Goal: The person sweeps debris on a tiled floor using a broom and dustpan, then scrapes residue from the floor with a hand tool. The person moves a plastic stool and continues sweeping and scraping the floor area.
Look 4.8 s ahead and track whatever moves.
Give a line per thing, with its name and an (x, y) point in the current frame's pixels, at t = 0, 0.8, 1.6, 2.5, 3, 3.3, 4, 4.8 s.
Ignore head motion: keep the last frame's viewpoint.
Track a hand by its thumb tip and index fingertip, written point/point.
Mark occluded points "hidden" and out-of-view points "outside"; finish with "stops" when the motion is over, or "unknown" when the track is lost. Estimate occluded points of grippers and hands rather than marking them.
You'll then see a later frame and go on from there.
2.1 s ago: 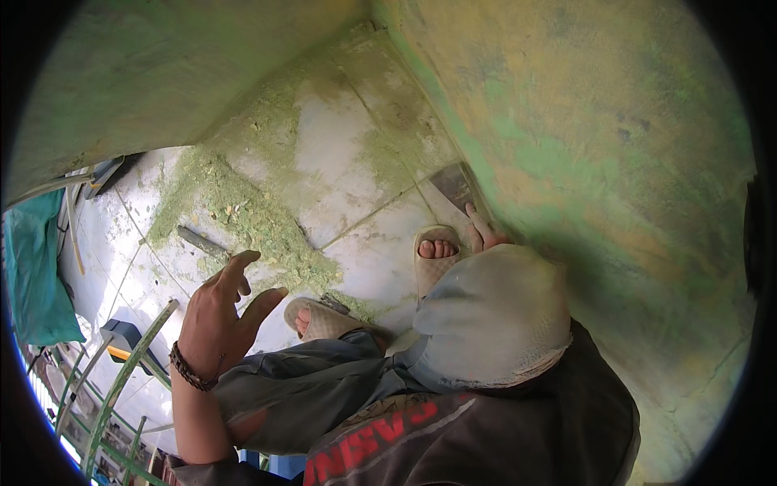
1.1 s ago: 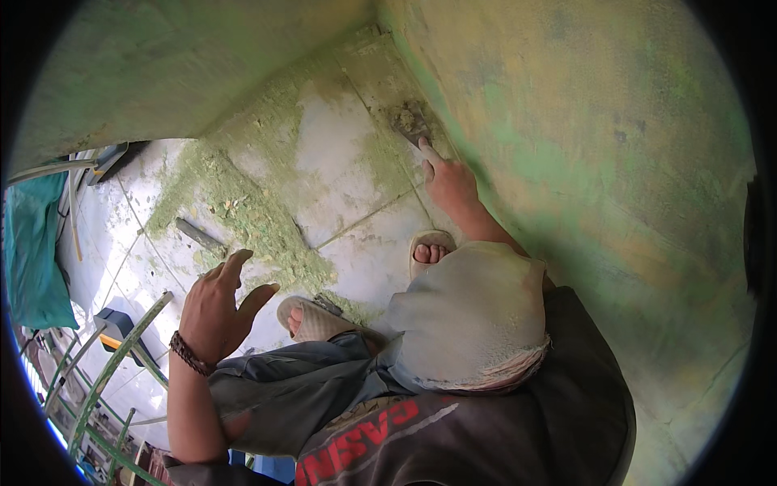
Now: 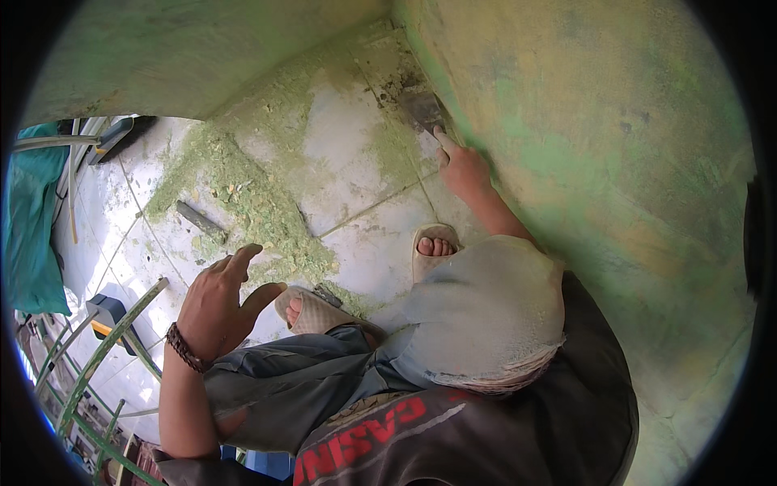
metal hand scraper: (430, 119) (440, 205) (373, 106) (397, 110) (406, 104) (408, 83) (396, 67) (386, 33)
left hand: (277, 289)/(254, 252) (286, 299)/(263, 254) (294, 284)/(268, 252) (350, 215)/(319, 156) (365, 188)/(314, 134) (361, 195)/(316, 136) (359, 196)/(319, 139) (354, 192)/(320, 133)
right hand: (440, 153)/(437, 130) (431, 243)/(451, 223) (393, 138)/(385, 114) (416, 153)/(411, 130) (422, 134)/(417, 114) (416, 111)/(415, 93) (406, 87)/(408, 75) (402, 53)/(402, 45)

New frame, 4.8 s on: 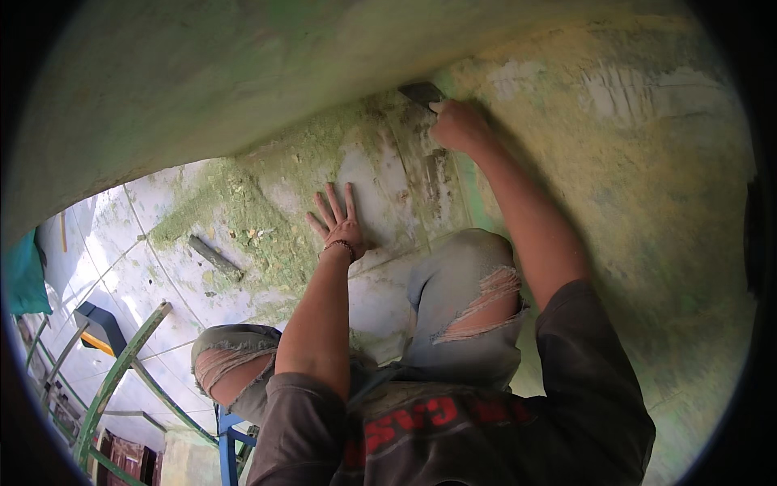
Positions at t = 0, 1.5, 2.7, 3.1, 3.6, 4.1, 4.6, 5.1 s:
metal hand scraper: (427, 98) (419, 119) (413, 101) (395, 112) (375, 117) (385, 113) (373, 109) (350, 120)
right hand: (440, 126)/(438, 112) (429, 137)/(423, 118) (438, 119)/(417, 99) (430, 125)/(404, 107) (405, 134)/(388, 119) (415, 132)/(396, 116) (398, 133)/(382, 113) (373, 143)/(364, 128)

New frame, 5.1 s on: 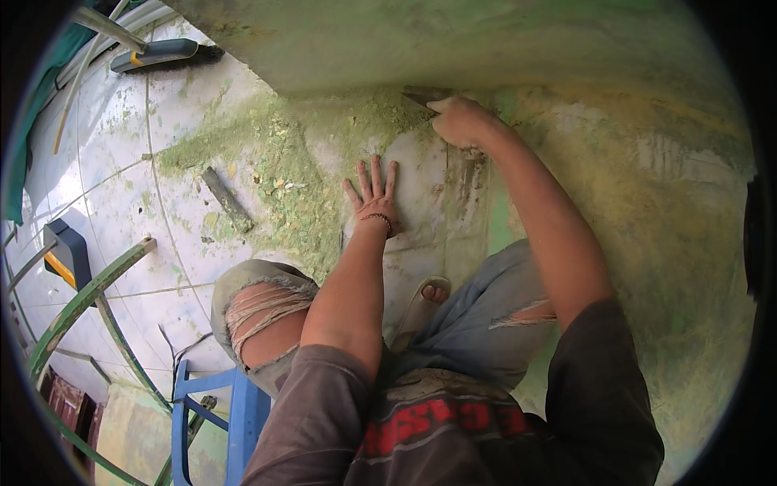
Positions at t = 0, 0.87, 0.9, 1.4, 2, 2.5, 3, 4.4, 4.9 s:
metal hand scraper: (426, 102) (415, 97) (412, 98) (403, 120) (387, 119) (383, 107) (451, 137) (446, 110) (448, 139)
right hand: (445, 130)/(432, 115) (432, 125)/(419, 98) (431, 122)/(419, 95) (413, 141)/(411, 127) (396, 147)/(386, 121) (392, 148)/(392, 125) (466, 160)/(460, 139) (444, 135)/(445, 128) (453, 157)/(451, 145)

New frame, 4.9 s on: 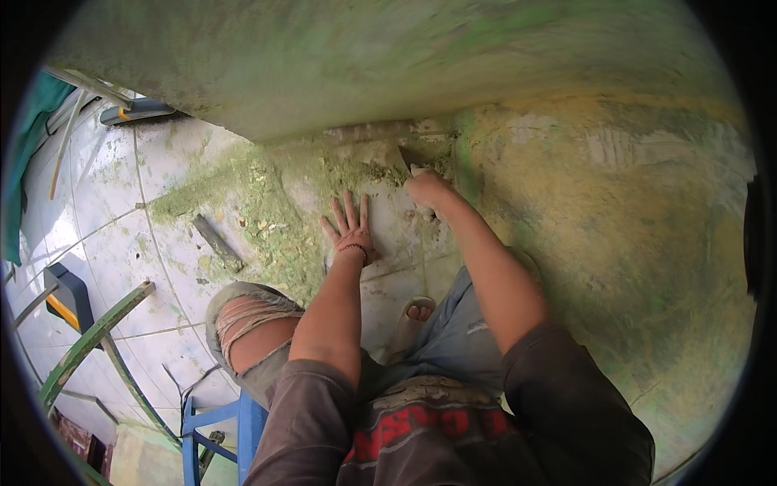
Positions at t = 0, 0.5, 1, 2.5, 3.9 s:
metal hand scraper: (410, 164) (440, 176) (462, 137) (453, 133) (451, 136)
right hand: (416, 181)/(415, 169) (432, 166)/(433, 170) (452, 133)/(459, 136) (445, 131)/(453, 132) (443, 136)/(442, 143)

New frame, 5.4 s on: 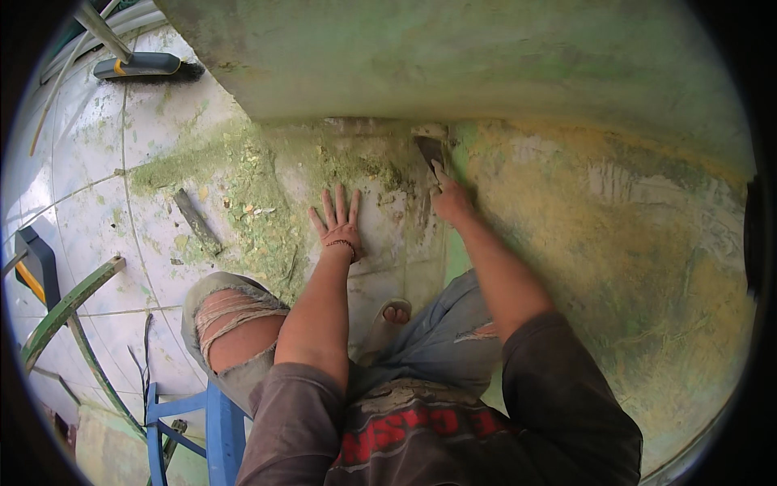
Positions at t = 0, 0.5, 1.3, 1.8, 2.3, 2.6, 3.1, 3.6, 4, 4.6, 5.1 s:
metal hand scraper: (432, 158) (431, 156) (437, 137) (422, 140) (406, 141) (422, 142) (420, 184) (433, 208) (439, 246) (465, 227) (447, 203)
right hand: (435, 192)/(434, 161) (431, 190)/(430, 155) (444, 160)/(435, 141) (434, 161)/(422, 138) (412, 168)/(405, 138) (425, 166)/(420, 148) (418, 185)/(417, 184) (461, 214)/(446, 180) (457, 251)/(435, 216) (476, 222)/(476, 230) (456, 190)/(459, 196)

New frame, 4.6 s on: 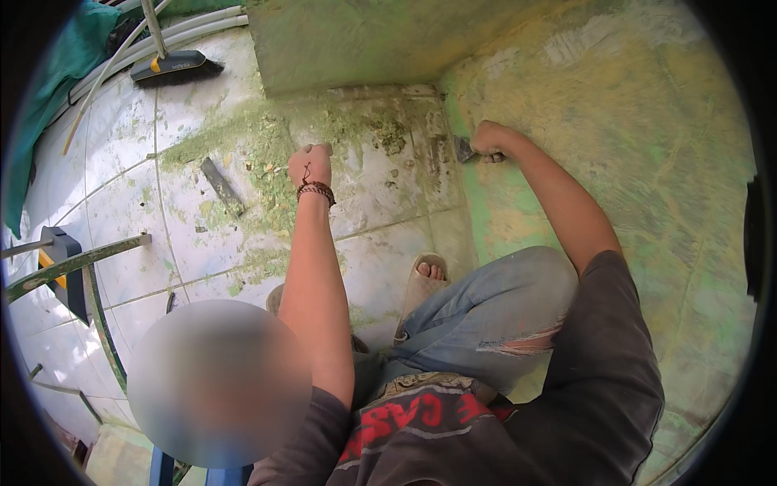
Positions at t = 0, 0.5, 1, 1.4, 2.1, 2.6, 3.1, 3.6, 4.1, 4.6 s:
metal hand scraper: (470, 151) (446, 132) (451, 112) (403, 117) (397, 231) (411, 253) (411, 253) hidden hidden hidden
grey and yellow broom with metal handle: (165, 62) (165, 62) (165, 62) (165, 62) (148, 62) (111, 136) (550, 4) (525, 102) (551, 104) (560, 97)
left hand: (326, 147)/(324, 157) (317, 171)/(312, 166) (314, 173)/(307, 171) (259, 138)/(262, 150) unknown
right hand: (480, 147)/(483, 155) (452, 124)/(457, 128) (454, 108)/(459, 110) (416, 114)/(410, 113) (426, 212)/(407, 186) unknown

